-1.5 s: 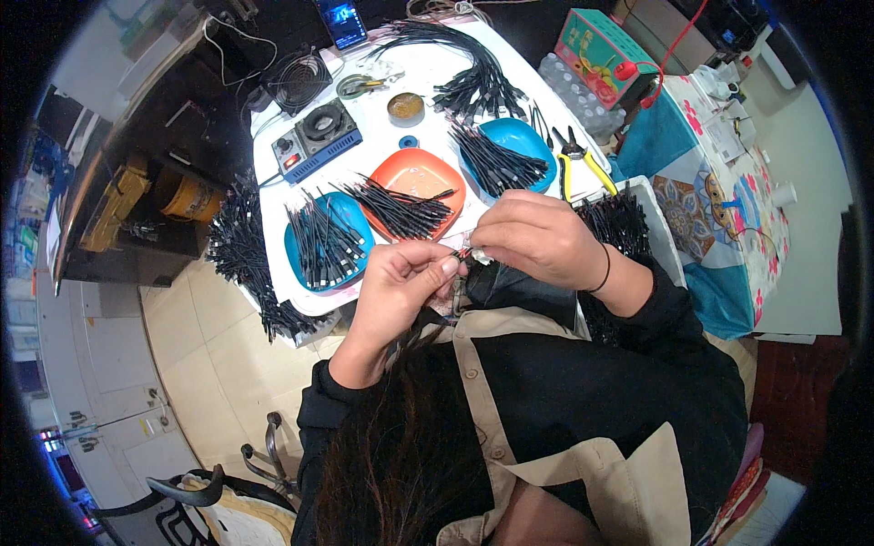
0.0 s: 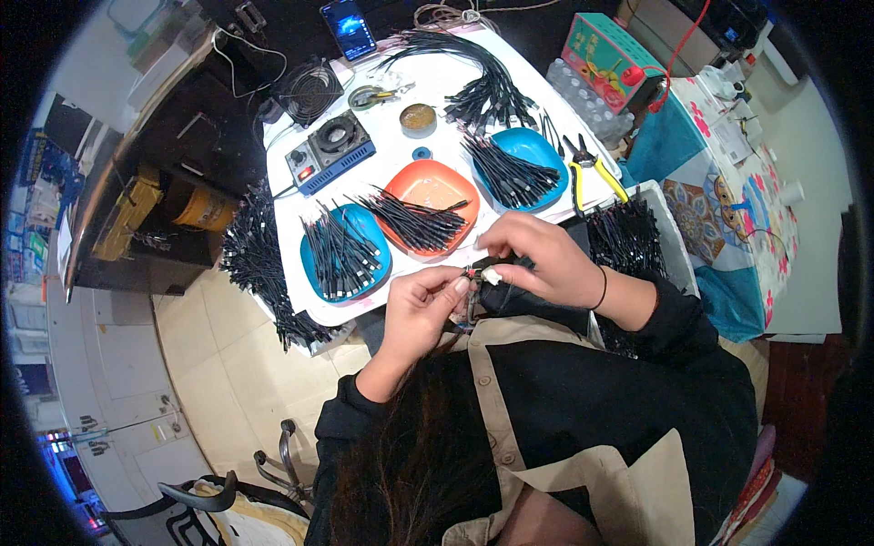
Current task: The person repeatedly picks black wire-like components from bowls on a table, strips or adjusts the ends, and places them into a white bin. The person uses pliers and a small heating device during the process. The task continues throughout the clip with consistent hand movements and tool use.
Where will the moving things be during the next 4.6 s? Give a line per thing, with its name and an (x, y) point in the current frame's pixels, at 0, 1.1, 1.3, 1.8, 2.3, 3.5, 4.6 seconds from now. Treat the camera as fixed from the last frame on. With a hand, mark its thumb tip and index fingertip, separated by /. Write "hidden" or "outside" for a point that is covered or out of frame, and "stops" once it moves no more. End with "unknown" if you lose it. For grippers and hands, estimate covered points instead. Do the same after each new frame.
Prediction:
black multi-lead cable bundle: (467, 287) (459, 293) (455, 289) (458, 283) (466, 300) (467, 315) (465, 322)
left hand: (466, 281)/(472, 283) (455, 292)/(465, 290) (447, 285)/(454, 275) (447, 282)/(453, 266) (459, 294)/(467, 283) (461, 307)/(471, 294) (452, 304)/(472, 294)
right hand: (496, 272)/(488, 256) (482, 288)/(471, 272) (479, 278)/(472, 268) (486, 269)/(473, 248) (489, 286)/(485, 273) (493, 300)/(486, 296) (491, 298)/(487, 288)

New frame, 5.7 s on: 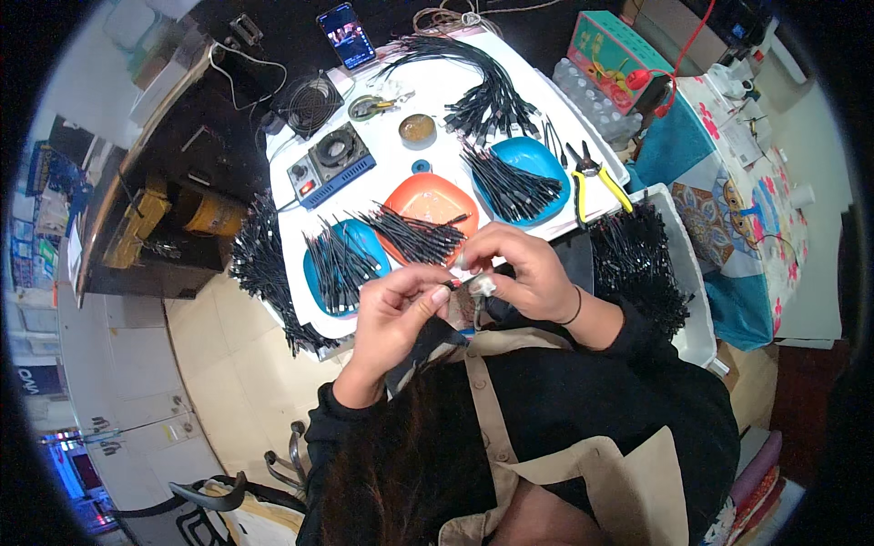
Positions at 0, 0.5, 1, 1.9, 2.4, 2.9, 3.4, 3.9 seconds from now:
black multi-lead cable bundle: (449, 289) (374, 201) (370, 203) (365, 202) (302, 222) (300, 222) (302, 221) (381, 239)
left hand: (441, 286)/(448, 274) (412, 131)/(414, 124) (412, 135)/(414, 130) (403, 130)/(407, 125) (315, 155)/(318, 149) (317, 154)/(320, 151) (314, 156)/(319, 153) (369, 186)/(366, 173)
right hand: (480, 279)/(469, 256) (483, 269)/(471, 259) (486, 269)/(476, 260) (494, 268)/(484, 261) (481, 289)/(471, 281) (484, 287)/(475, 279) (482, 287)/(475, 280) (471, 280)/(452, 246)

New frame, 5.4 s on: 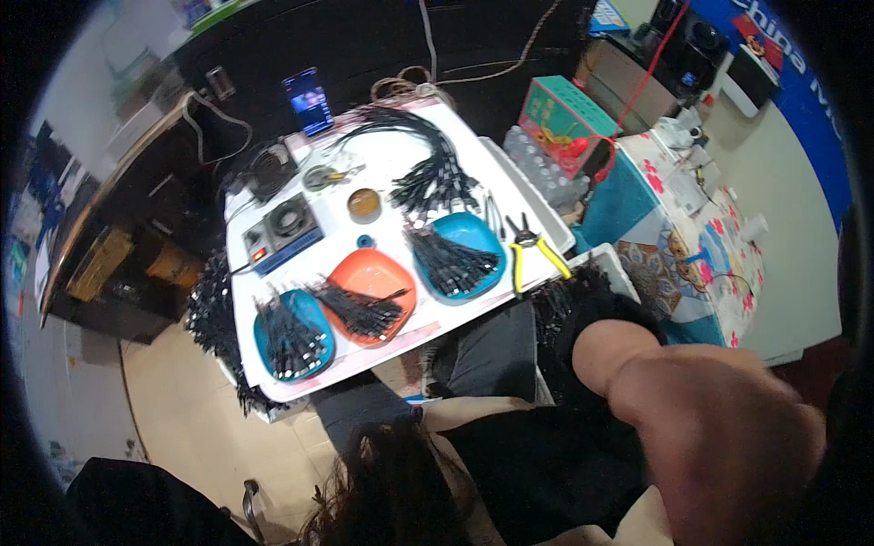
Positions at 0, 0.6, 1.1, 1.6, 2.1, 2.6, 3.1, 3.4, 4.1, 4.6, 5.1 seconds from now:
short black connector cable: hidden hidden hidden hidden (268, 334) (314, 349) (319, 353) (345, 357) (366, 387) (380, 408) (382, 411)
short black connector cable: hidden hidden hidden hidden hidden (332, 270) (336, 258) (357, 365) (369, 384) (382, 406) (385, 408)

